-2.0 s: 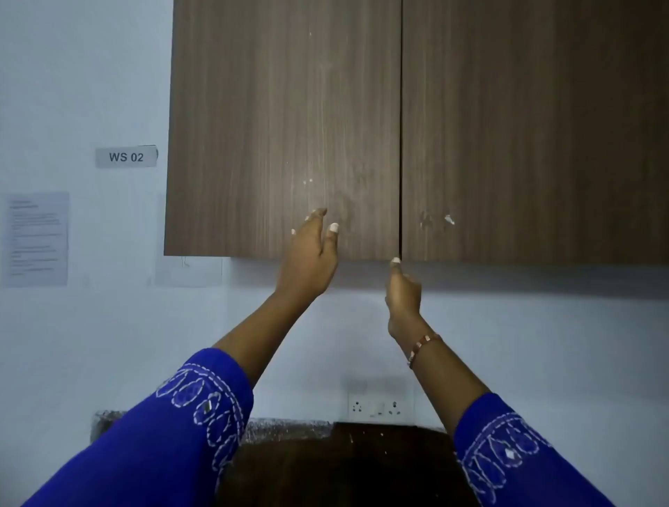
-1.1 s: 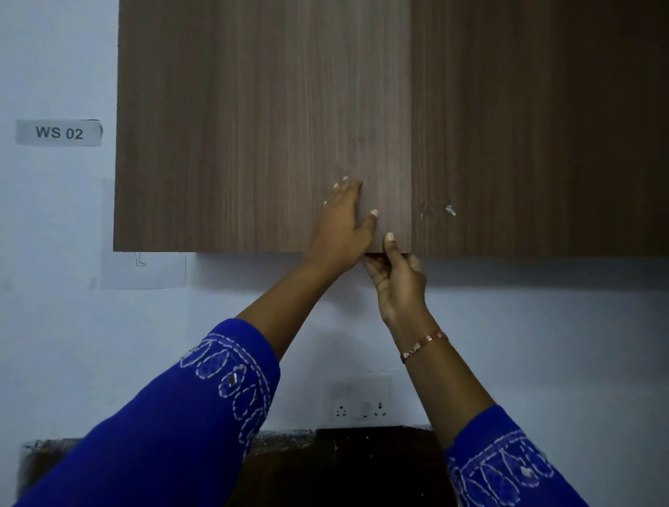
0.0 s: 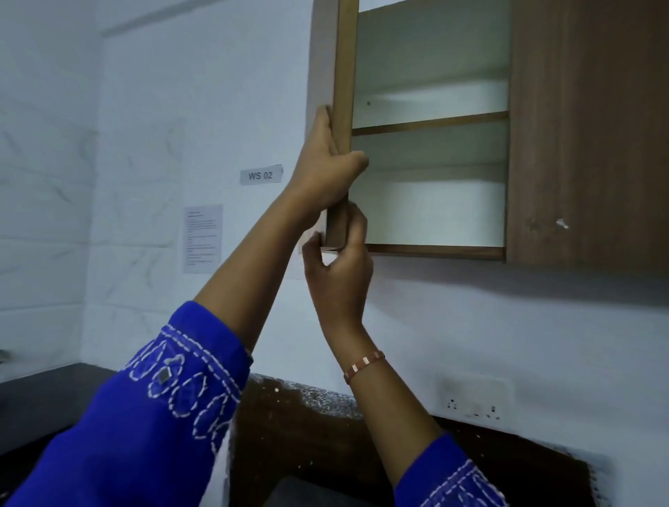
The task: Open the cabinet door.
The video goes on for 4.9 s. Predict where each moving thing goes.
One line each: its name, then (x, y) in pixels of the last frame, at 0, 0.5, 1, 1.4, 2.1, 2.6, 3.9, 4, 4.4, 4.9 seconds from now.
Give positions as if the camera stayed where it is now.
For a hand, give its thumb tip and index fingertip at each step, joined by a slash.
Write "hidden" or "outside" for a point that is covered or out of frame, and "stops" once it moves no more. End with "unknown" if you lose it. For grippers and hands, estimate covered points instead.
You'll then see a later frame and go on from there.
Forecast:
wooden cabinet door, left-hinged: (330, 117) (236, 121) (232, 127) (240, 149) stops
wooden cabinet door, right-hinged: (590, 132) (590, 132) (590, 132) (590, 132) (590, 132) outside outside outside outside outside
left hand: (361, 156)/(337, 109) (149, 157)/(156, 125) (109, 156)/(100, 124) (181, 165)/(168, 111) (478, 228)/(474, 193) (492, 237)/(489, 212) outside outside outside unknown
right hand: (313, 231)/(338, 204) (135, 230)/(173, 192) (128, 241)/(145, 200) (212, 256)/(236, 223) (485, 278)/(501, 245) (528, 270)/(543, 226) outside outside outside unknown

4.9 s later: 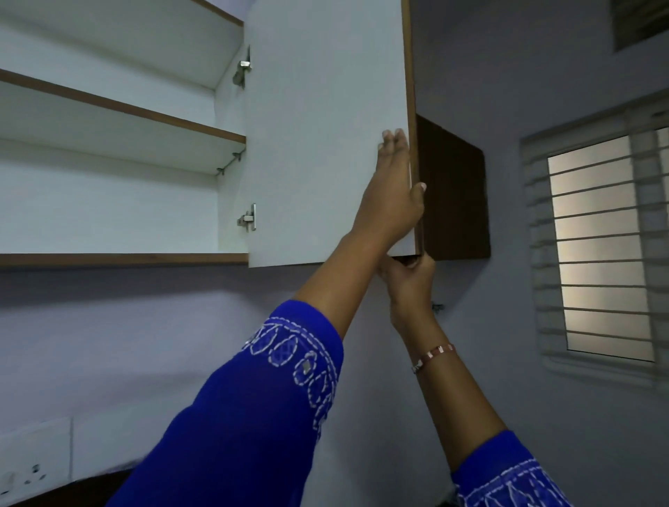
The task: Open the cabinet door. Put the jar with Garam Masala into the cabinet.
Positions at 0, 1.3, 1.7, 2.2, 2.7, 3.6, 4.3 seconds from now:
wooden cabinet door, right-hinged: (329, 131) (225, 269) stops
left hand: (421, 181)/(396, 127) outside outside outside unknown
right hand: (370, 252)/(380, 238) outside outside outside unknown

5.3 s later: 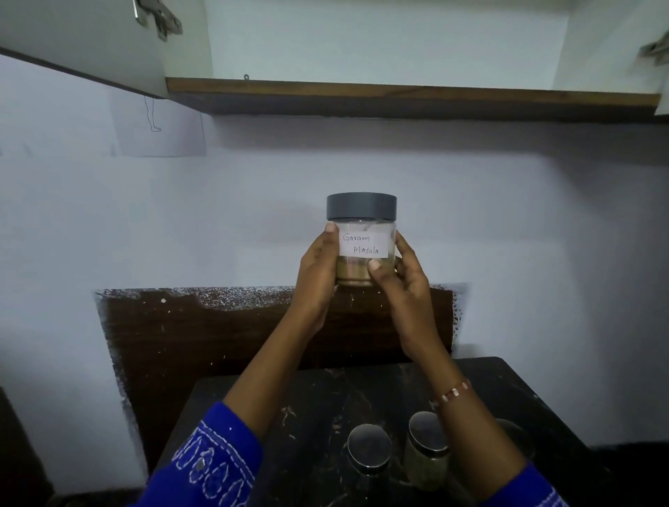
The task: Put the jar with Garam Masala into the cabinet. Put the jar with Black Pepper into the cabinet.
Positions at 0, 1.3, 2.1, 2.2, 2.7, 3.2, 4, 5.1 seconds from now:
Garam Masala jar with grey lid: (362, 238) (234, 45) (218, 54) stops
Black Pepper jar with steel lid: (367, 466) (367, 466) (367, 466) (367, 466) (367, 466) (367, 466) (363, 461) (333, 357)
left hand: (330, 224)/(355, 226) (223, 42)/(206, 35) (201, 63)/(198, 60) (197, 54)/(200, 59) (223, 120)/(232, 104) (277, 315)/(286, 297) (324, 452)/(330, 442) (323, 366)/(341, 361)
right hand: (369, 262)/(389, 227) (235, 57)/(259, 41) (243, 71)/(244, 70) (244, 51)/(240, 50) (279, 146)/(272, 132) (332, 346)/(327, 326) (354, 478)/(378, 421) (348, 376)/(351, 355)

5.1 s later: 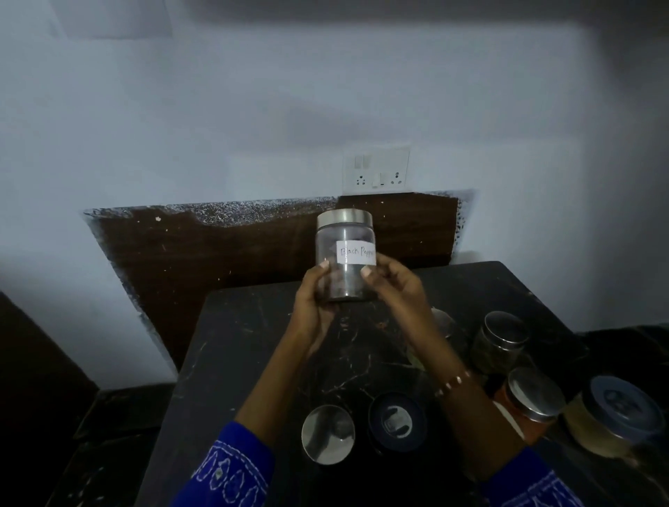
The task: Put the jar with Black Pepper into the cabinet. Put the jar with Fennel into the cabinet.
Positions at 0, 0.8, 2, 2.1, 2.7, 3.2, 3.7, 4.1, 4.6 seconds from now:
Black Pepper jar with steel lid: (346, 255) (351, 205) outside outside outside outside stops
Fennel jar with steel lid: (442, 328) (442, 328) (442, 328) (442, 328) (442, 328) (442, 328) (442, 328) (442, 328) (431, 336)
left hand: (337, 264)/(353, 260) (324, 211)/(339, 201) outside outside outside outside (341, 68)/(344, 41) (411, 235)/(412, 216) (410, 323)/(410, 309)
right hand: (362, 273)/(363, 255) (357, 240)/(381, 196) outside outside outside outside (389, 84)/(401, 42) (445, 262)/(453, 246) (424, 338)/(437, 304)

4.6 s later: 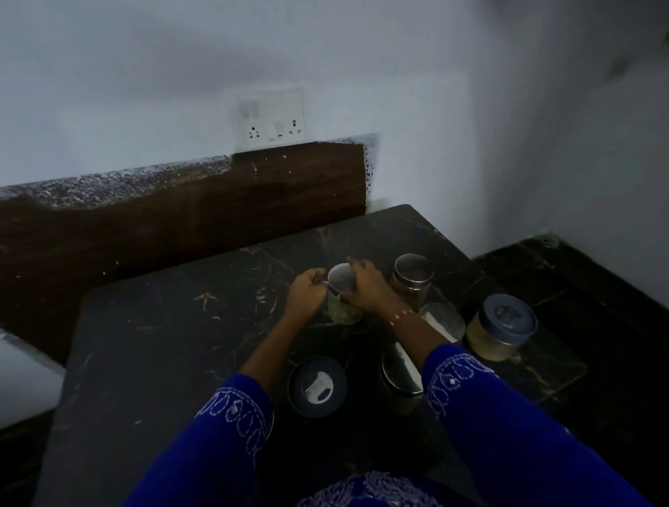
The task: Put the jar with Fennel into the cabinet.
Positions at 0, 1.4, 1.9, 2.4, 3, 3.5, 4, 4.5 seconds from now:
Fennel jar with steel lid: (343, 294) (245, 178) (187, 143) (178, 88) outside outside outside outside
left hand: (322, 284)/(321, 269) (243, 200)/(246, 172) (151, 155)/(220, 150) (131, 97)/(184, 88) outside outside outside outside
right hand: (339, 296)/(348, 258) (275, 205)/(281, 174) (213, 199)/(245, 139) (209, 173)/(254, 99) outside outside outside outside

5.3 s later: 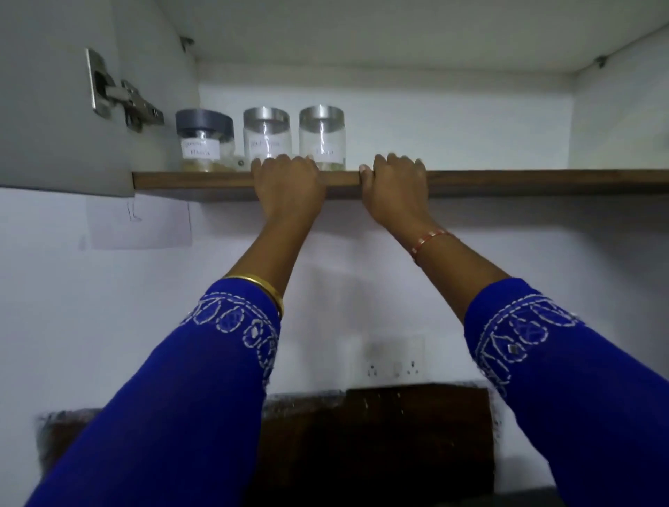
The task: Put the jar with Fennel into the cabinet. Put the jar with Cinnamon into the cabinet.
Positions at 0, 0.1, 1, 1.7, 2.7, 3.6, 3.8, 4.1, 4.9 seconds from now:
Cinnamon jar with steel lid: outside outside outside outside outside outside outside outside (384, 105)
left hand: (302, 160)/(296, 175) (308, 175)/(301, 162) outside outside outside outside outside (354, 385)/(384, 381) (359, 120)/(352, 105)
right hand: (367, 166)/(381, 166) (370, 193)/(385, 162) outside outside outside outside outside (413, 467)/(437, 392) (375, 139)/(395, 111)

